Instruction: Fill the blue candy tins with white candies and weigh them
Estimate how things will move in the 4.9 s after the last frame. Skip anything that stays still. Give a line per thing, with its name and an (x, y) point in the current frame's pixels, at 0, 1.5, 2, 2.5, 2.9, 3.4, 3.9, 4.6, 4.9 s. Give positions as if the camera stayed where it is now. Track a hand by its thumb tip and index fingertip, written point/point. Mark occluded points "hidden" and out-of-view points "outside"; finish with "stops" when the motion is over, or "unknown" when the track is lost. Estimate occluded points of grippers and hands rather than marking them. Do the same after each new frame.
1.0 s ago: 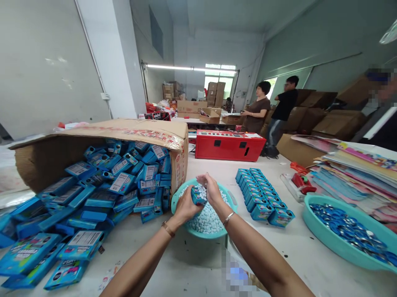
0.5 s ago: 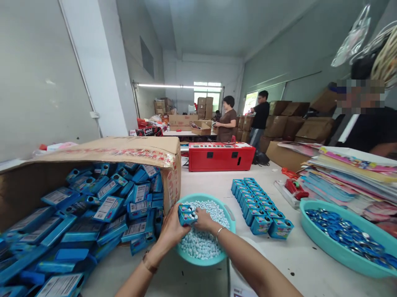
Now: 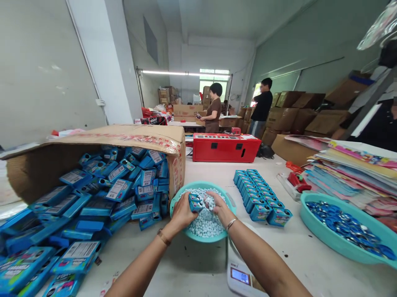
blue candy tin: (197, 205) (197, 203) (188, 206) (200, 203) (202, 202) (200, 202) (187, 211) (188, 216) (195, 204)
left hand: (195, 212)/(192, 193) (200, 213)/(194, 192) (193, 212)/(185, 192) (200, 211)/(195, 192) (203, 208)/(197, 191) (202, 208)/(195, 190) (193, 218)/(185, 195) (194, 223)/(188, 198) (197, 213)/(190, 191)
right hand: (204, 192)/(207, 193) (212, 180)/(207, 185) (195, 212)/(198, 210) (210, 179)/(211, 183) (207, 178)/(209, 180) (210, 177)/(211, 179) (201, 210)/(200, 204) (203, 200)/(205, 199) (213, 185)/(215, 187)

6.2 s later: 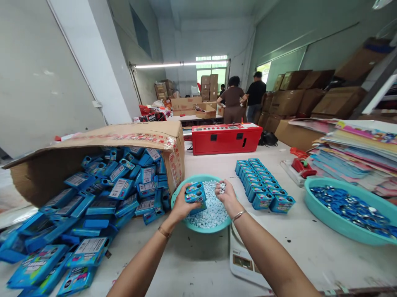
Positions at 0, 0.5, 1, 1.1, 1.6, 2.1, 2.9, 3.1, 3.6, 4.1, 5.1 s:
blue candy tin: (196, 190) (200, 190) (213, 193) (226, 196) (255, 217) (251, 221) (251, 221) (251, 221) (251, 221) (253, 220) (226, 193)
blue candy tin: (195, 200) (199, 201) (210, 205) (222, 210) (252, 227) (235, 239) (196, 249) stops
left hand: (200, 203)/(192, 184) (203, 201)/(195, 183) (215, 211)/(209, 187) (228, 217)/(220, 190) (256, 238)/(251, 211) (243, 250)/(241, 228) (194, 251)/(198, 238) (193, 246)/(195, 236) (193, 247)/(191, 242) (259, 239)/(241, 211) (219, 195)/(228, 181)
right hand: (221, 181)/(222, 183) (222, 182)/(225, 184) (237, 180)/(240, 182) (251, 180)/(254, 183) (282, 206)/(286, 213) (283, 211)/(289, 219) (286, 220)/(293, 225) (281, 204)/(286, 210) (215, 189)/(212, 189) (265, 202)/(258, 204) unknown

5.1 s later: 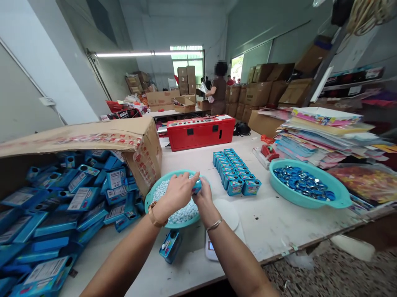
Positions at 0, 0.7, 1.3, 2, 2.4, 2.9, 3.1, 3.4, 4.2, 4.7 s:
blue candy tin: (197, 186) (209, 187) (232, 205) (225, 206) (226, 208) (226, 208) (226, 208) (226, 208) (237, 188) (237, 190)
left hand: (189, 189)/(198, 174) (208, 193)/(208, 184) (233, 212)/(231, 201) (227, 213)/(225, 202) (207, 236)/(204, 219) (173, 262)/(169, 251) (188, 258)/(186, 244) (218, 228)/(215, 209) (233, 194)/(234, 185) (216, 222)/(200, 198)

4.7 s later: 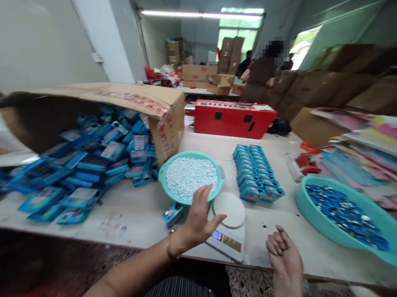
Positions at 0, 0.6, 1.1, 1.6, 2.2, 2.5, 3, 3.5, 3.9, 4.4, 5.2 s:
blue candy tin: (174, 214) (171, 216) (171, 176) (176, 175) (225, 197) (233, 207) (231, 206) (231, 206) (231, 206) (231, 206) (237, 204)
blue candy tin: hidden hidden hidden hidden (141, 184) (141, 184) (149, 210) (141, 200) (164, 206) (164, 215) (164, 215)
left hand: (220, 215)/(211, 188) (170, 222)/(169, 212) (168, 182)/(175, 168) (175, 178)/(174, 168) (221, 199)/(224, 185) (228, 209)/(237, 199) (160, 213)/(148, 196) (149, 202)/(140, 186) (172, 201)/(163, 186) (223, 225)/(220, 198) (237, 209)/(241, 198)
right hand: (277, 230)/(274, 228) (192, 181)/(193, 178) (190, 178)/(192, 180) unknown

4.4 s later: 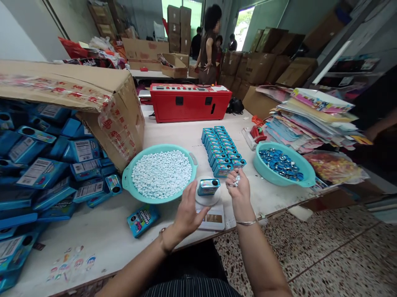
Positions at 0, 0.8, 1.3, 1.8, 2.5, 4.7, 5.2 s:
left hand: (204, 206)/(196, 184) (214, 187)/(215, 177) (187, 186)/(183, 172) (191, 192)/(194, 185) (207, 182)/(206, 184) unknown
right hand: (237, 165)/(237, 173) (225, 161)/(221, 168) (230, 161)/(230, 169) (242, 166)/(243, 172) (231, 160)/(225, 168) (231, 159)/(227, 167) (227, 159)/(223, 168)

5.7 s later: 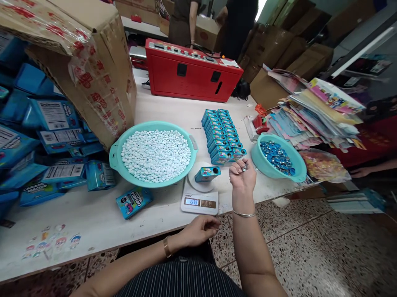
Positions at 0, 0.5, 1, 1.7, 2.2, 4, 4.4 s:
blue candy tin: (207, 173) (207, 173) (225, 170) (237, 160) stops
blue candy tin: (134, 201) (134, 201) (134, 201) hidden hidden (120, 206) (100, 206)
left hand: (217, 233)/(223, 226) (211, 223)/(217, 215) (224, 173)/(226, 168) (254, 176)/(260, 174) (255, 177)/(255, 175) (113, 210)/(127, 194) (97, 212)/(93, 199)
right hand: (246, 156)/(246, 163) (246, 155)/(245, 160) (261, 183)/(256, 189) (274, 198)/(265, 201) (272, 202)/(263, 203) (152, 155)/(151, 154) (159, 153)/(159, 153)

